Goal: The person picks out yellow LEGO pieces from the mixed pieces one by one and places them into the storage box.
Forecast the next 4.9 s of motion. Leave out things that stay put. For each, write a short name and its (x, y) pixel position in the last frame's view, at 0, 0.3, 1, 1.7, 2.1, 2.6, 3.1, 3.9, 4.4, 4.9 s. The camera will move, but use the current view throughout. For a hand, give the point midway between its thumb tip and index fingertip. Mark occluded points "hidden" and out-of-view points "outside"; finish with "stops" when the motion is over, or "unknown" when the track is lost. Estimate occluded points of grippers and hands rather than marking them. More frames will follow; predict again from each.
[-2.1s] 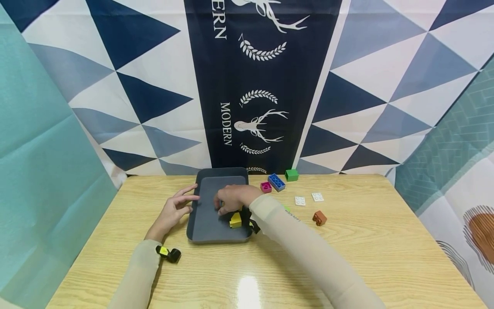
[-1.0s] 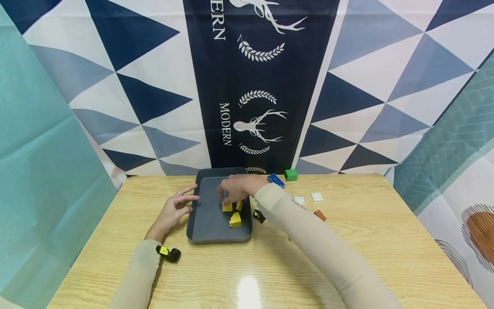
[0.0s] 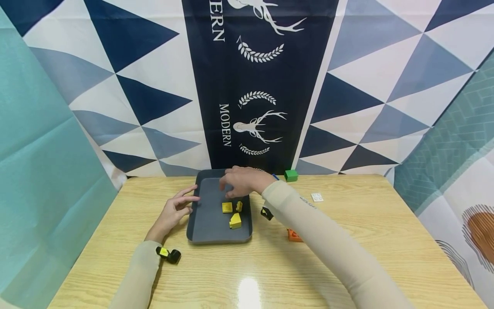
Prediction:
right hand: (232, 195) (238, 194) (252, 193) (261, 195) (265, 199) (274, 203) (283, 211) (297, 213) (292, 213) (291, 220)

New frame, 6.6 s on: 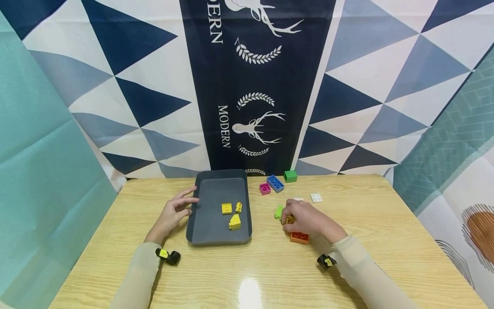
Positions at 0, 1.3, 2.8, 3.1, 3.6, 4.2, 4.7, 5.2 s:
yellow square LEGO brick: (290, 221) (291, 218) (288, 207) (286, 203) (284, 200) (284, 200) (283, 195) (279, 194)
right hand: (290, 228) (292, 226) (289, 213) (287, 209) (286, 203) (285, 202) (285, 198) (280, 197)

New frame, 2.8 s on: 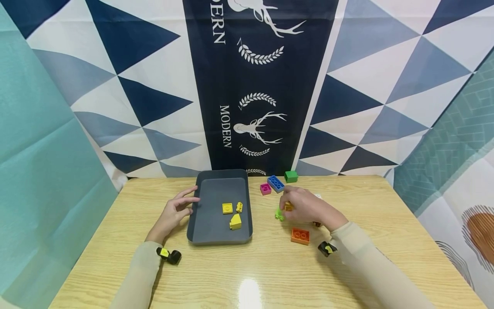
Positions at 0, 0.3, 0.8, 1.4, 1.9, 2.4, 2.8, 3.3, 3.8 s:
yellow square LEGO brick: (289, 207) (287, 203) (285, 200) (284, 200) (284, 195) (280, 194) (274, 193) (268, 191) (262, 188)
right hand: (290, 213) (288, 209) (286, 203) (286, 202) (286, 198) (280, 197) (275, 197) (269, 196) (262, 194)

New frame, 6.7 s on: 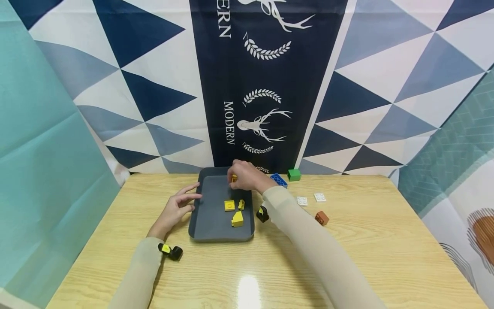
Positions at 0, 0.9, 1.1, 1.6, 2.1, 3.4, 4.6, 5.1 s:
yellow square LEGO brick: (234, 179) (231, 184) (232, 185) hidden hidden hidden (238, 196) (238, 196)
right hand: (238, 185) (237, 192) (238, 193) (238, 198) (239, 200) (237, 198) (235, 187) (238, 189)

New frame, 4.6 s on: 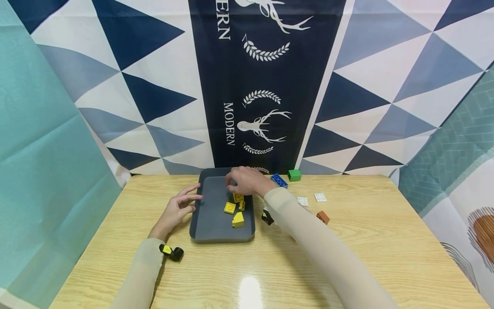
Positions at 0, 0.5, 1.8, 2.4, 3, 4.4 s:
right hand: (235, 188) (239, 189) (267, 182) (283, 181) (294, 179) (303, 183)

